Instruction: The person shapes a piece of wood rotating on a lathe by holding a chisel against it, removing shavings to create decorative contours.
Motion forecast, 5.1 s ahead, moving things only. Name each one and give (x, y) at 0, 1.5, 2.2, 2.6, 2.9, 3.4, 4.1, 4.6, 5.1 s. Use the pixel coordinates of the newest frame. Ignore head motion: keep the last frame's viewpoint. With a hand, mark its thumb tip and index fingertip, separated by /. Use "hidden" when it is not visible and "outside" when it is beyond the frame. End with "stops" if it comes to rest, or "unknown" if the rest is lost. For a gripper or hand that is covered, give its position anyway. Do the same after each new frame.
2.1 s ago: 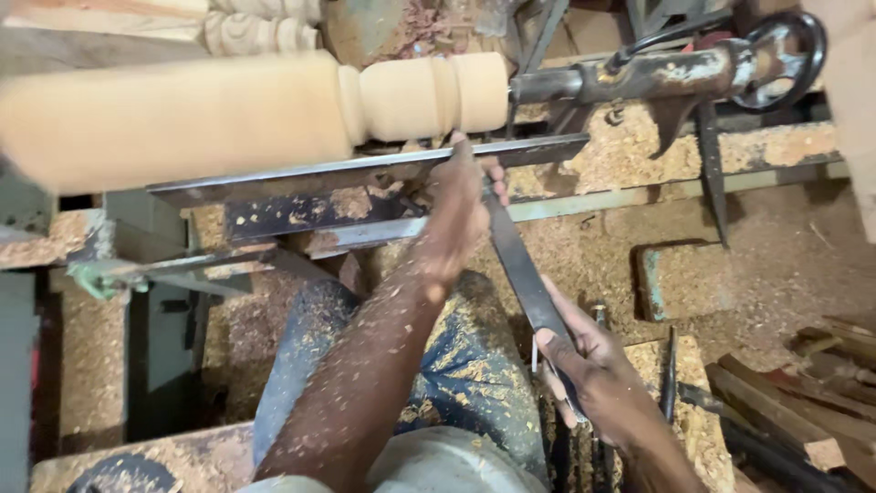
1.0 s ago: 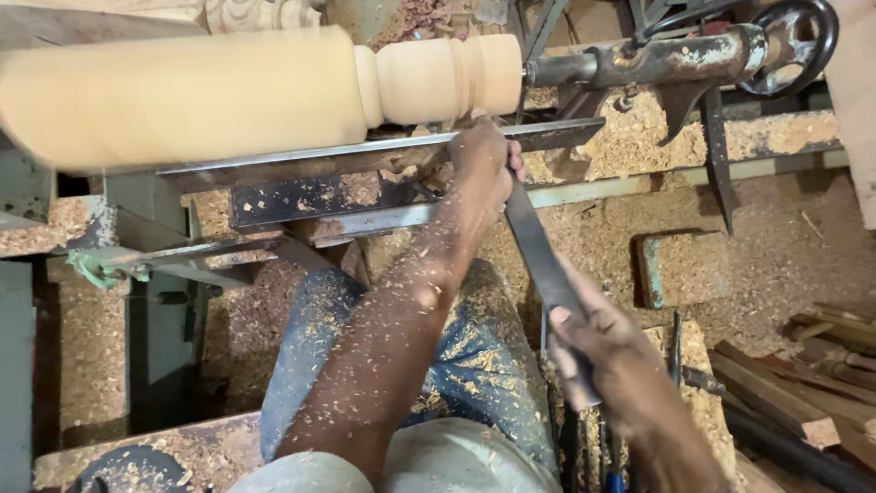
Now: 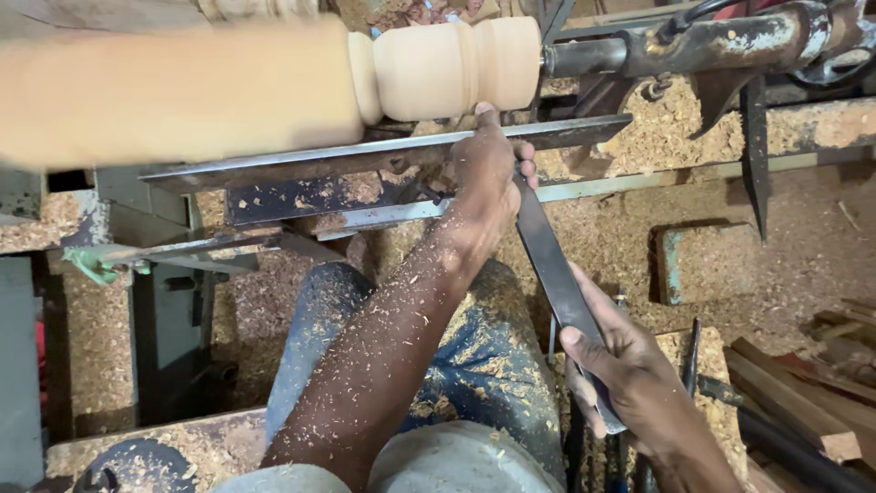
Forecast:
long wide flat chisel: (554, 274) (549, 275) (569, 271) (555, 273) (533, 282) (543, 276) (672, 360) (674, 419) (674, 419)
left hand: (482, 102)/(511, 133) (463, 119)/(510, 145) (460, 120)/(510, 145) (461, 119)/(509, 145) (468, 115)/(512, 150) (480, 115)/(521, 151) (485, 288)/(486, 283) (477, 376)/(473, 385) (442, 432)/(453, 441)
right hand: (562, 333)/(563, 266) (578, 341)/(578, 279) (612, 325)/(594, 269) (595, 335)/(586, 275) (554, 353)/(557, 292) (564, 341)/(564, 278) (688, 442)/(672, 422) (686, 484)/outside (695, 411)/(703, 407)

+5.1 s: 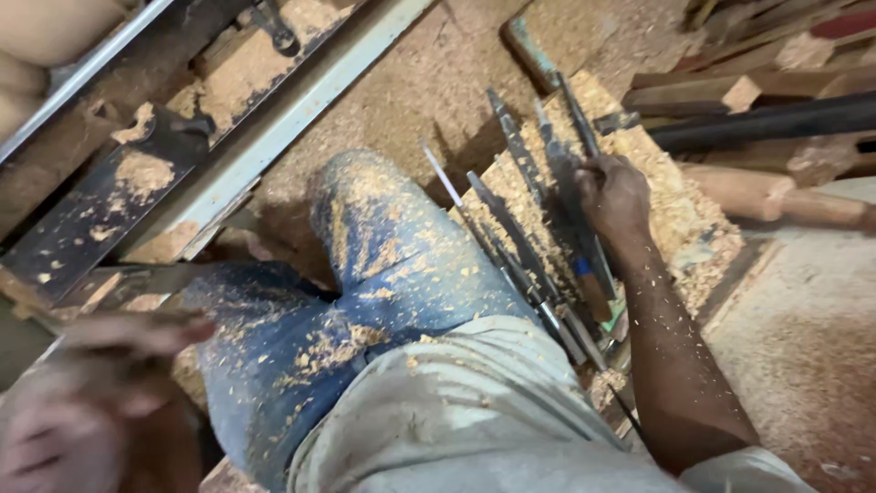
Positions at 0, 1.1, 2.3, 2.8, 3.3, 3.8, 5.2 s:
short dark flat chisel: (509, 230) (422, 230) (235, 143) (248, 118) (248, 128) (240, 141) (265, 131)
left hand: (117, 409)/(151, 405) (349, 171)/(381, 172) (87, 60)/(159, 70) (73, 53)/(138, 54) (81, 67)/(147, 67) (144, 52)/(174, 55) (96, 71)/(156, 64)
right hand: (581, 173)/(587, 164) (378, 189)/(377, 151) (185, 173)/(164, 96) (191, 144)/(156, 74) (188, 155)/(158, 85) (164, 178)/(160, 95) (203, 156)/(179, 89)

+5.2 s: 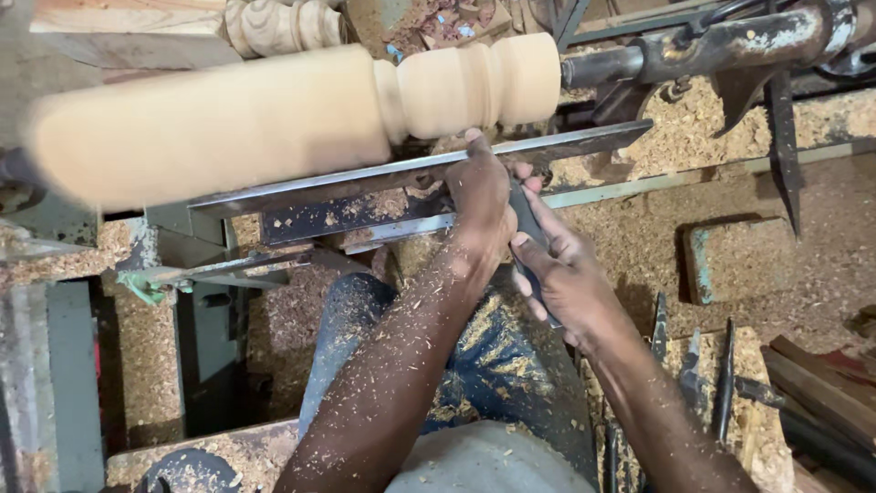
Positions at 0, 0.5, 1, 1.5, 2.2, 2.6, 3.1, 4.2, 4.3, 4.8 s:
short dark flat chisel: (527, 226) (499, 218) (512, 217) (534, 216) (502, 218) (505, 218) (533, 212) (508, 213) stops
left hand: (471, 133)/(498, 145) (482, 128)/(508, 157) (485, 121)/(515, 147) (484, 123)/(509, 140) (493, 121)/(510, 134) (494, 122)/(513, 137) (491, 119)/(515, 137) (497, 114)/(511, 131) (497, 114)/(507, 126) (472, 126)/(507, 155)
right hand: (519, 244)/(525, 187) (483, 239)/(508, 183) (493, 237)/(516, 180) (519, 235)/(528, 178) (480, 234)/(511, 178) (483, 239)/(511, 176) (512, 230)/(526, 173) (485, 226)/(509, 174) (485, 229)/(512, 173) (499, 242)/(515, 184)

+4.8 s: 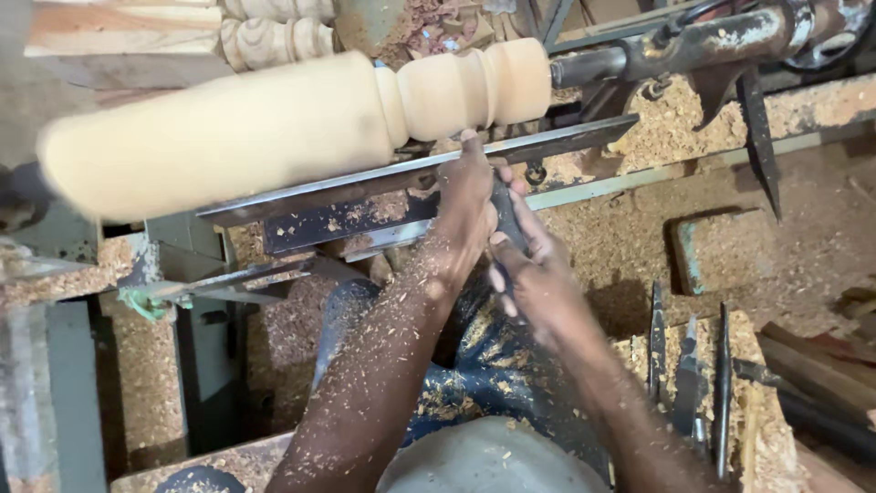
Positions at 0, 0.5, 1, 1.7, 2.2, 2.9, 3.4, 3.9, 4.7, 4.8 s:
left hand: (466, 135)/(500, 162) (453, 134)/(485, 148) (461, 130)/(481, 154) (446, 142)/(474, 158) (458, 134)/(484, 163) (462, 140)/(497, 166) (476, 135)/(488, 151) (491, 131)/(504, 145) (503, 129)/(513, 146) (504, 127)/(522, 146)
right hand: (498, 244)/(510, 188) (512, 242)/(514, 189) (479, 247)/(502, 189) (513, 246)/(509, 187) (482, 249)/(500, 196) (506, 243)/(512, 191) (482, 231)/(492, 182) (474, 230)/(499, 176) (486, 227)/(509, 177) (486, 227)/(505, 179)

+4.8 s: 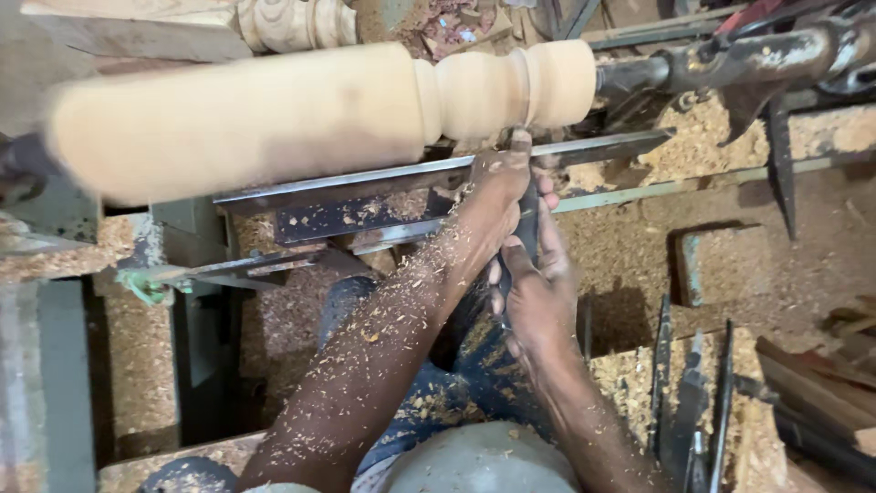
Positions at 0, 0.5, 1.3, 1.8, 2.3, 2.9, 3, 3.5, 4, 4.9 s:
short dark flat chisel: (526, 223) (563, 215) (572, 219) (533, 236) (547, 222) (519, 233) (531, 226) (552, 227) (523, 234) (655, 420)
left hand: (528, 129)/(544, 151) (536, 130)/(557, 151) (509, 130)/(532, 154) (488, 143)/(494, 165) (479, 134)/(496, 154) (500, 141)/(515, 161) (505, 135)/(535, 168) (484, 138)/(508, 156) (501, 138)/(505, 160) unknown
right hand: (506, 236)/(530, 186) (559, 233)/(569, 183) (568, 239)/(565, 183) (536, 260)/(546, 200) (549, 242)/(538, 189) (513, 257)/(535, 198) (526, 254)/(538, 196) (556, 248)/(550, 191) (518, 255)/(537, 200) (653, 449)/(655, 436)

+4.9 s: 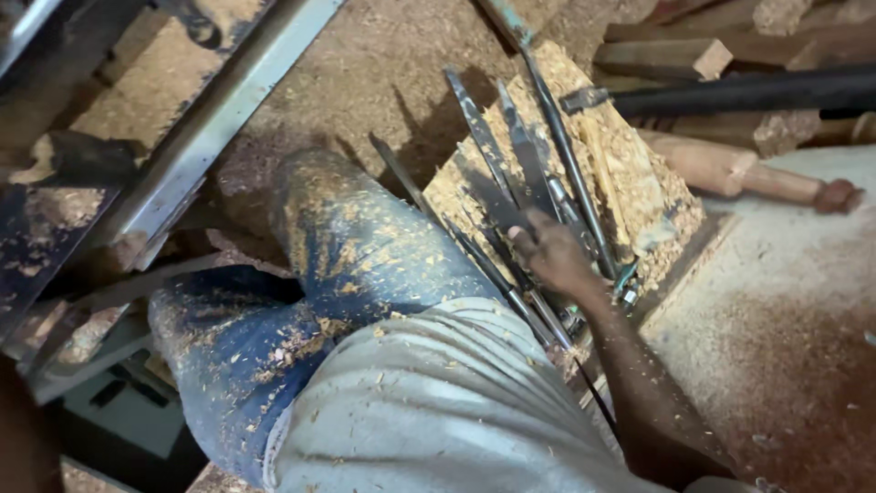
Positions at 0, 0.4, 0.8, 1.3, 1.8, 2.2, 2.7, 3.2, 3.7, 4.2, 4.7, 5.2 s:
short dark flat chisel: (495, 203) (500, 225) stops
long round steel gouge: (567, 162) (567, 162) (560, 105) (313, 157) (257, 181) (252, 180) (244, 170) (246, 170) (252, 179) (248, 170) (255, 170) (254, 179)
right hand: (516, 227)/(517, 212) (535, 221)/(541, 227) (559, 140)/(570, 141) (378, 231)/(357, 173) (309, 258)/(303, 203) (292, 271)/(295, 211) (277, 272)/(273, 204) (292, 274)/(283, 205) (285, 274)/(279, 209) (282, 269)/(280, 202) (292, 264)/(290, 202) (289, 274)/(281, 204)

